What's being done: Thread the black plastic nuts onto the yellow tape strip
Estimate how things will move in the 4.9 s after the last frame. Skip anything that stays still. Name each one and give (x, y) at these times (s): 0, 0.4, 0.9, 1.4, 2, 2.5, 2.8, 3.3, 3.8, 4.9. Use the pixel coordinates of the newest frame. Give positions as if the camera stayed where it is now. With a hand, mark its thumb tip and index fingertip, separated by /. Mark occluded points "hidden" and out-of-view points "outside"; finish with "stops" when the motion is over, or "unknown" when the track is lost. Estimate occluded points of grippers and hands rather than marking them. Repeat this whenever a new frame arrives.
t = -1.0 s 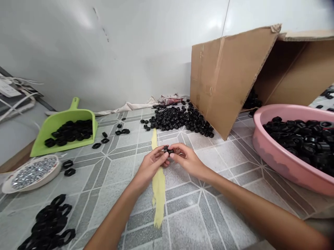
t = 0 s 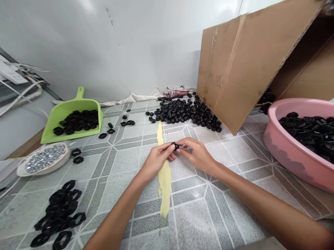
left hand: (176, 146)/(180, 147) (175, 143)/(178, 152) (177, 146)/(180, 145) (178, 146)/(177, 143) (175, 143)/(175, 143) (178, 146)/(177, 144) (174, 143)/(175, 145) (174, 143)/(175, 146) (177, 145)/(180, 148) (178, 148)/(179, 146)
right hand: (179, 150)/(175, 146) (182, 149)/(172, 148) (180, 148)/(175, 146) (179, 145)/(176, 146) (180, 141)/(179, 144) (180, 143)/(181, 151) (176, 147)/(177, 145) (178, 146)/(179, 152) (178, 146)/(182, 157) (179, 145)/(182, 155)

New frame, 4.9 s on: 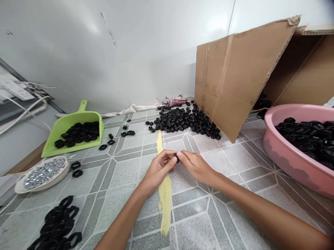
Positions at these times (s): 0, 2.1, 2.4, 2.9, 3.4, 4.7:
black plastic ring nut: hidden (104, 214) (101, 217) (190, 146) (178, 157) (180, 159)
small black plastic insert: hidden hidden hidden hidden (212, 136) (182, 157)
left hand: (178, 159)/(179, 156) (189, 170)/(182, 164) (188, 170)/(181, 165) (177, 161)/(173, 151) (181, 160)/(178, 157) (178, 155)/(178, 158)

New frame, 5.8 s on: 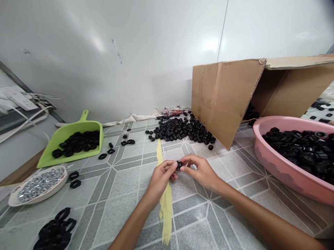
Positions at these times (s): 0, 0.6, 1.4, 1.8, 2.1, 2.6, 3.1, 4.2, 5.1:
black plastic ring nut: (178, 165) (178, 166) (179, 169) (179, 168) (178, 168) (179, 166) (180, 169) (187, 158) hidden
left hand: (178, 163)/(180, 165) (179, 164)/(180, 167) (181, 166)/(181, 168) (181, 165)/(181, 167) (179, 164)/(180, 167) (181, 164)/(181, 167) (185, 172)/(182, 167) (180, 169)/(175, 160) (177, 169)/(179, 170)
right hand: (182, 168)/(180, 163) (182, 165)/(182, 165) (181, 168)/(183, 169) (181, 169)/(183, 169) (181, 168)/(182, 164) (181, 168)/(182, 168) (184, 161)/(185, 177) (189, 166)/(192, 162) (213, 157)/(206, 152)

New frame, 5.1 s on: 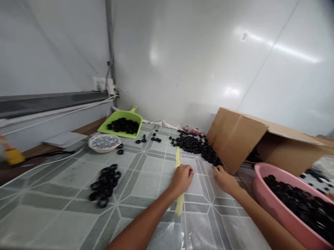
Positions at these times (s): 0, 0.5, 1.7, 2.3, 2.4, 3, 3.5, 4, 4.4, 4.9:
black plastic ring nut: hidden hidden hidden (183, 154) (191, 160) (189, 163) (192, 168) (195, 167) (197, 168) (195, 166)
left hand: (194, 171)/(194, 173) (194, 171)/(193, 173) (196, 176)/(195, 177) (187, 160)/(188, 161) (184, 158)/(189, 162) (193, 164)/(188, 162) (194, 171)/(191, 166) (199, 170)/(195, 166) (199, 171)/(196, 170) (198, 168)/(195, 169)
right hand: (220, 175)/(214, 170) (220, 170)/(219, 171) (133, 170)/(130, 168) (183, 157)/(184, 158) (191, 161)/(192, 163) (199, 175)/(195, 164) (198, 174)/(196, 171) (198, 169)/(196, 167) (201, 164)/(197, 167) (197, 168)/(194, 165)

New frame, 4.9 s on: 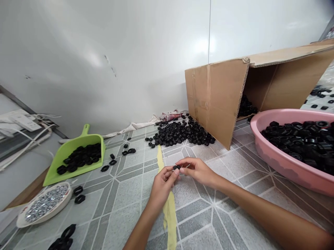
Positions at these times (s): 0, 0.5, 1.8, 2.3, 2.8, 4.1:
right hand: (179, 169)/(176, 165) (183, 171)/(174, 169) (179, 167)/(181, 172) (179, 165)/(183, 175) (179, 164)/(180, 168) (180, 166)/(186, 175)

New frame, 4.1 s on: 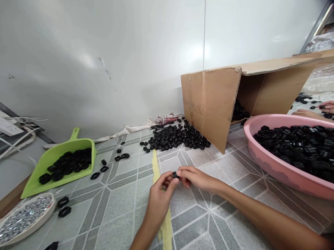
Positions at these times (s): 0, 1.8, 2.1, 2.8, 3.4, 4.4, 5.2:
black plastic ring nut: hidden hidden hidden hidden (123, 177) (167, 173) (162, 171)
left hand: (177, 178)/(176, 174) (165, 174)/(166, 173) (169, 176)/(170, 174) (166, 175)/(169, 174) unknown

